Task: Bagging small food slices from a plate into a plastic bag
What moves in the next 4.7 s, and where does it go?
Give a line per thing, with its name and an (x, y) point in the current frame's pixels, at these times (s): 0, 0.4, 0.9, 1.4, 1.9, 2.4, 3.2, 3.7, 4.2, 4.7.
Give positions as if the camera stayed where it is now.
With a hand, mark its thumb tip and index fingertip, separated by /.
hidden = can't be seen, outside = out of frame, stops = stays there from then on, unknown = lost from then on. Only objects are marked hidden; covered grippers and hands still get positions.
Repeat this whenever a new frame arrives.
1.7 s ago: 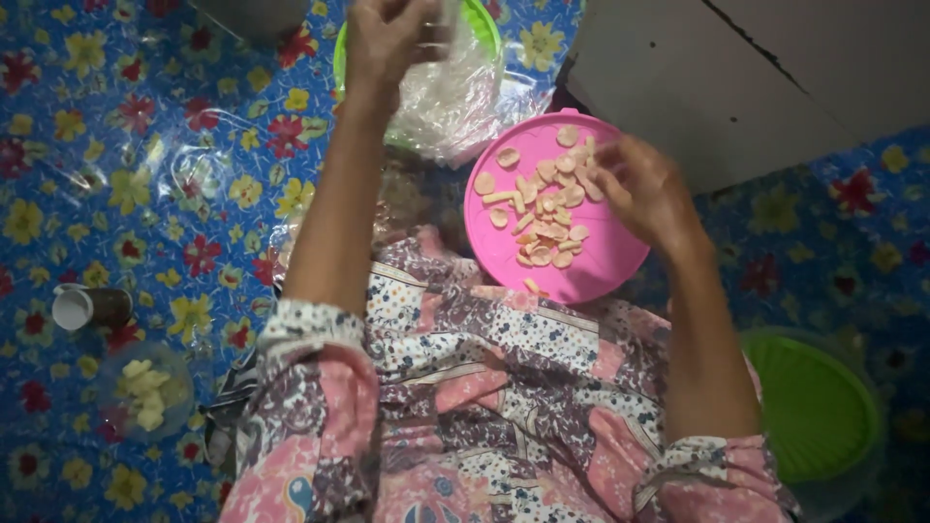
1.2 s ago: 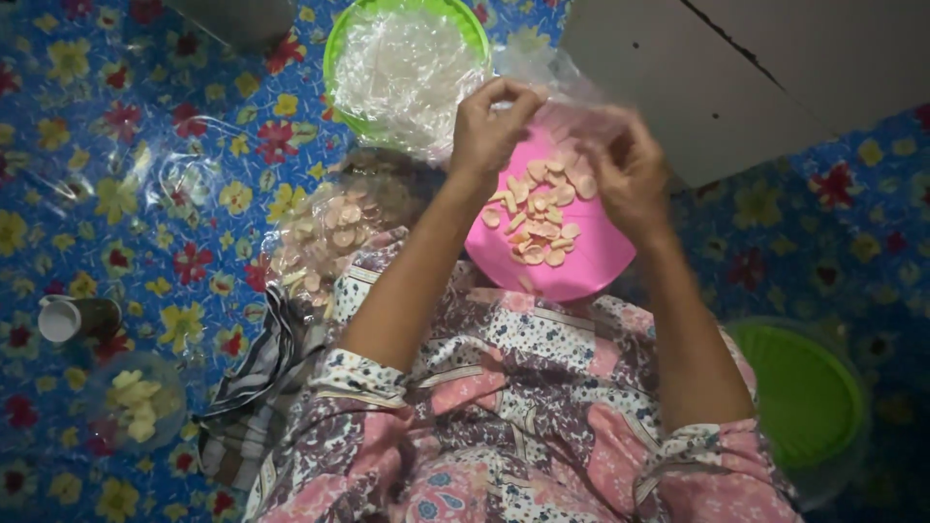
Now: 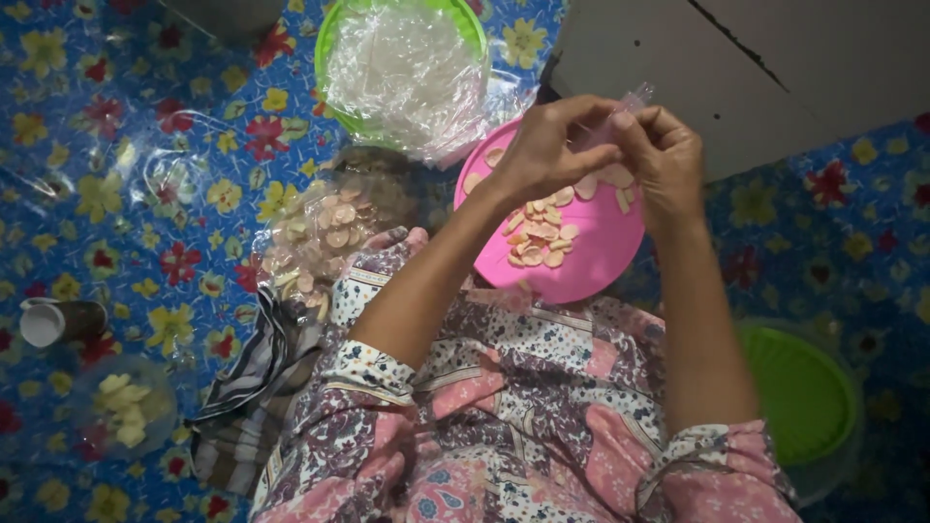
small clear plastic bag: (610, 122) (609, 124) (626, 124) (629, 115) (588, 133) (593, 141) (632, 149) (618, 144) (604, 130) (559, 119)
small clear plastic bag: hidden hidden (567, 90) (432, 47) hidden hidden hidden hidden hidden hidden
left hand: (623, 156)/(625, 112) (590, 116)/(601, 119) (533, 85)/(541, 82) (430, 52)/(423, 26) (581, 123)/(589, 85) (601, 113)/(602, 80) (635, 123)/(635, 134) (634, 127)/(608, 135) (595, 138)/(596, 99) (559, 115)/(559, 99)
right hand: (617, 119)/(624, 133) (619, 113)/(621, 128) (636, 116)/(651, 120) (647, 117)/(664, 117) (597, 132)/(593, 124) (612, 135)/(607, 140) (646, 141)/(653, 150) (631, 150)/(622, 140) (619, 149)/(610, 139) (590, 143)/(584, 130)

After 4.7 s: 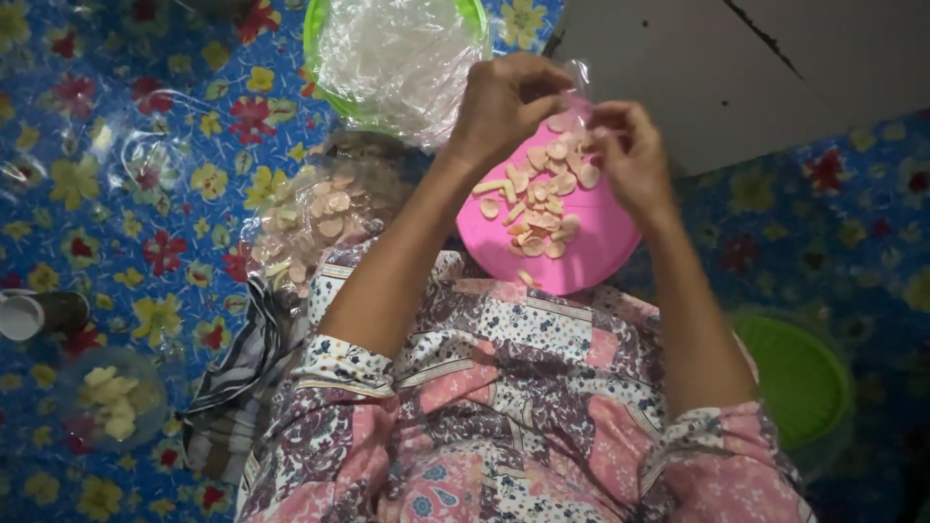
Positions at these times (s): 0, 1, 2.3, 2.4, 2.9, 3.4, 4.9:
small clear plastic bag: (570, 105) (573, 114) (616, 125) (609, 124) (574, 105) (561, 101) (614, 117)
pinch of pale food slices: hidden (584, 140) (626, 132) (617, 131) hidden hidden hidden
pinch of pale food slices: hidden hidden hidden hidden hidden (588, 167) (623, 123)
left hand: (570, 100)/(570, 84) (574, 120)/(580, 98) (616, 149)/(631, 106) (612, 147)/(625, 106) (572, 126)/(580, 89) (563, 120)/(572, 92) (614, 140)/(629, 102)
right hand: (598, 130)/(593, 116) (586, 147)/(599, 140) (635, 120)/(642, 130) (629, 120)/(636, 126) (585, 173)/(586, 159) (587, 187)/(593, 182) (639, 119)/(654, 110)

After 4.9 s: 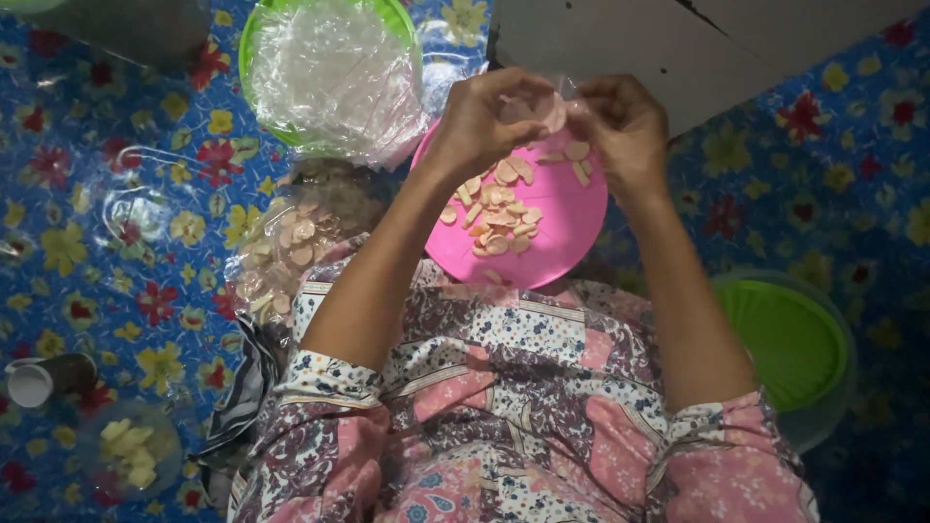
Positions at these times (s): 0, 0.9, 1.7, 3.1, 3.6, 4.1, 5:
small clear plastic bag: (541, 108) (484, 106) (465, 107) (508, 92) (519, 100) (517, 100) (488, 115)
pinch of pale food slices: hidden hidden (484, 160) (550, 94) (535, 105) hidden hidden
left hand: (545, 130)/(550, 91) (487, 117)/(496, 78) (480, 121)/(477, 80) (529, 109)/(524, 61) (531, 122)/(529, 75) (523, 118)/(523, 69) (493, 110)/(484, 107)
right hand: (567, 106)/(580, 94) (515, 123)/(521, 115) (482, 186)/(488, 178) (564, 98)/(568, 106) (549, 105)/(553, 109) (530, 112)/(535, 102) (494, 115)/(493, 121)

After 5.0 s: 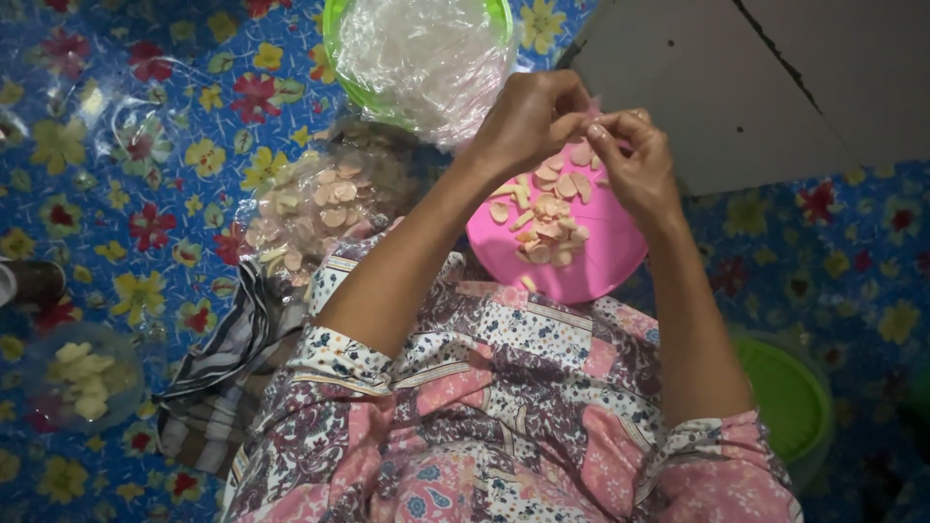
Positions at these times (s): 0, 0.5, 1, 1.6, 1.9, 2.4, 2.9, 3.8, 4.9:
small clear plastic bag: (584, 125) (597, 130) (609, 139) (621, 139) (627, 133) (606, 125) (596, 127) (328, 203) hidden
left hand: (592, 121)/(586, 116) (606, 118)/(599, 119) (623, 116)/(617, 125) (641, 108)/(636, 117) (639, 92)/(619, 115) (608, 82)/(583, 107) (601, 84)/(587, 108) (293, 206)/(285, 195) (432, 23)/outside
right hand: (590, 127)/(583, 131) (591, 133)/(594, 137) (618, 132)/(631, 130) (642, 130)/(641, 136) (650, 128)/(652, 134) (643, 115)/(649, 129) (674, 106)/(676, 122) (703, 104)/(704, 117) (694, 125)/(692, 134)

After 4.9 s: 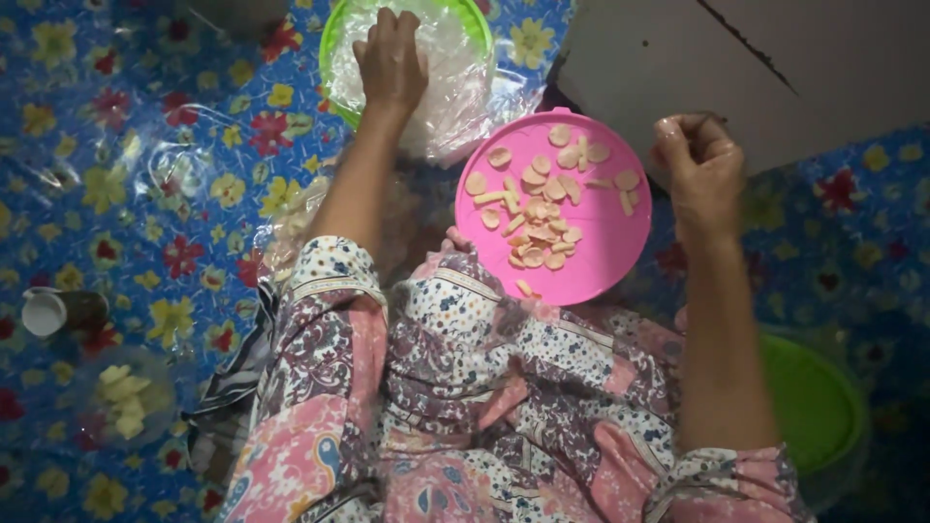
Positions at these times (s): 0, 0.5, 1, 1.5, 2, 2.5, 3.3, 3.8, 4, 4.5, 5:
small clear zip bag: hidden (402, 51) (406, 39) (392, 38) (583, 87) (590, 114) (611, 100) (597, 114) (592, 129) (578, 121) (558, 110)
left hand: (419, 54)/(414, 24) (383, 35)/(377, 34) (370, 16)/(366, 19) outside (545, 81)/(539, 52) (560, 76)/(543, 45) (621, 116)/(620, 112) (590, 112)/(580, 116) (582, 123)/(573, 124) (556, 118)/(559, 100) (555, 116)/(553, 99)
right hand: (664, 124)/(664, 133) (643, 127)/(645, 138) (633, 127)/(634, 135) (633, 125)/(631, 135) (612, 118)/(602, 108) (620, 124)/(619, 126) (623, 122)/(623, 122) (617, 123)/(627, 129) (612, 130)/(617, 136) (594, 136)/(588, 136) (583, 137)/(577, 130)

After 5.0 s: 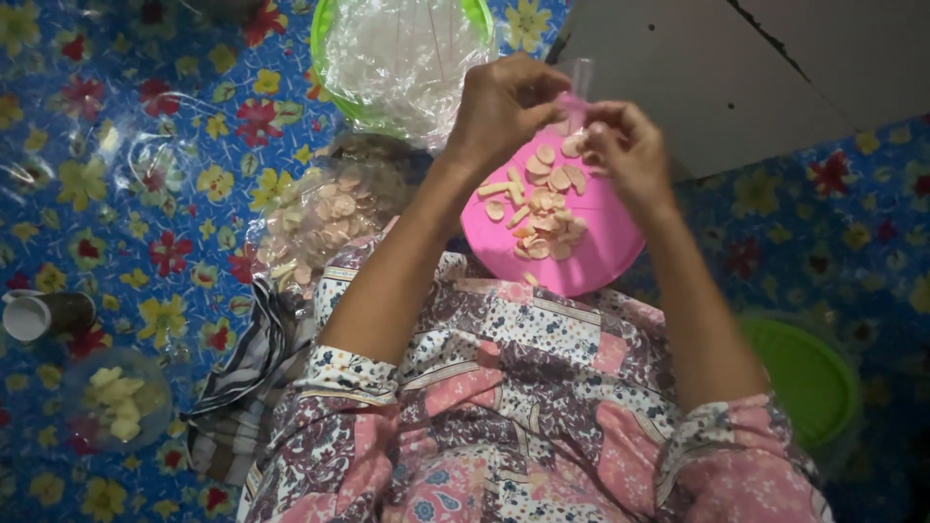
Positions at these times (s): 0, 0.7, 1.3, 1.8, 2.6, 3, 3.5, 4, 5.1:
small clear zip bag: (571, 99) (576, 110) (595, 115) (610, 117) (553, 94) (558, 100) (575, 105) (601, 106) (596, 117)
pinch of pale food slices: hidden (547, 195) (609, 130) (612, 126) hidden hidden hidden hidden hidden
pinch of pale food slices: hidden hidden hidden hidden hidden (567, 151) (591, 122) (624, 119) (602, 121)
left hand: (568, 105)/(566, 87) (576, 120)/(576, 96) (590, 131)/(594, 105) (609, 142)/(618, 105) (547, 106)/(556, 86) (552, 110)/(564, 91) (569, 116)/(581, 94) (592, 119)/(602, 96) (606, 135)/(611, 99)
right hand: (593, 125)/(587, 118) (552, 192)/(556, 186) (621, 126)/(623, 121) (626, 128)/(629, 122) (573, 163)/(564, 149) (560, 177)/(563, 177) (600, 118)/(613, 118) (631, 122)/(641, 118) (611, 116)/(620, 118)

